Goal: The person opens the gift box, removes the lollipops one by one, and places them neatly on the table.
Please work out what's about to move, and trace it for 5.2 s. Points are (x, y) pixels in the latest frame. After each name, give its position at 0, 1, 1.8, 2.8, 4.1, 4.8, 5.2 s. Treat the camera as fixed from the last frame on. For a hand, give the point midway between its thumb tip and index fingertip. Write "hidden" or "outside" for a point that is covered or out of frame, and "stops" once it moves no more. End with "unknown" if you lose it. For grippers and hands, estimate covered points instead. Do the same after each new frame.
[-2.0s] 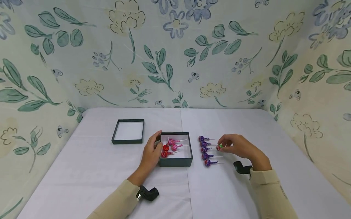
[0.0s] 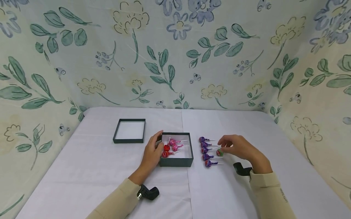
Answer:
pink lollipop: (175, 148) (175, 148) (175, 148) (174, 147) (177, 143) (189, 139) (201, 138)
right hand: (223, 149) (206, 151) (180, 146) (174, 148) (177, 146) (190, 142) (201, 141)

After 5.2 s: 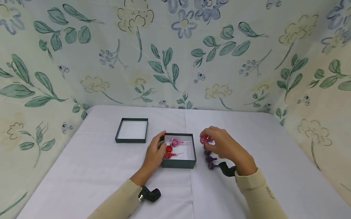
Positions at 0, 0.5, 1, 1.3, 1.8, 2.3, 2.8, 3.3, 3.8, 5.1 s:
pink lollipop: (205, 139) (216, 140) (221, 143) (221, 145) (221, 147) stops
right hand: (205, 143) (218, 143) (223, 145) (222, 147) (222, 147) (223, 147) (222, 147) (218, 144) (208, 142) (178, 144)

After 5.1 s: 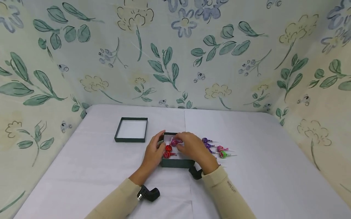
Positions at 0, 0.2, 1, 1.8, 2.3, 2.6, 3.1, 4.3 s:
pink lollipop: (174, 143) (175, 143) (175, 146) (175, 145) (174, 143) (177, 139) (180, 133) (208, 132)
right hand: (178, 144) (177, 144) (176, 148) (175, 146) (176, 144) (178, 139) (182, 133) (210, 133)

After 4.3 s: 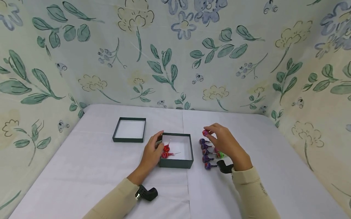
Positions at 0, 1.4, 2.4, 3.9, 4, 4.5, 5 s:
pink lollipop: (206, 133) (216, 143) (215, 144) hidden hidden (214, 145) (214, 145)
right hand: (208, 133) (217, 143) (218, 144) (196, 145) (192, 144) (178, 145) (169, 145)

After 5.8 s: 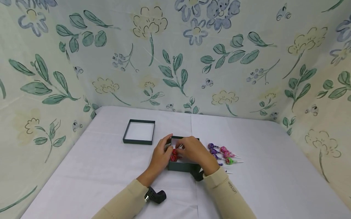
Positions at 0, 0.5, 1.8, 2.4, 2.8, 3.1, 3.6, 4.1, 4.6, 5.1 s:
red lollipop: (175, 152) (177, 152) (177, 151) (179, 151) (178, 151) (179, 149) (185, 145) (198, 146) (217, 149) (229, 153)
right hand: (178, 150) (181, 152) (178, 152) (179, 153) (179, 152) (180, 150) (186, 148) (200, 148) (219, 151) (232, 156)

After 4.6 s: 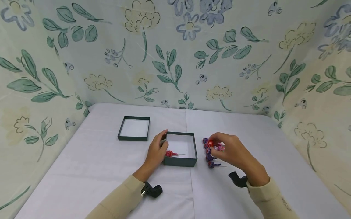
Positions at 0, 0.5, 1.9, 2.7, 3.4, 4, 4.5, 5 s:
red lollipop: (212, 144) (223, 147) (228, 159) (226, 162) (226, 162) (225, 161) hidden hidden
right hand: (214, 146) (225, 150) (229, 163) (228, 164) (228, 164) (227, 163) (220, 156) (201, 148)

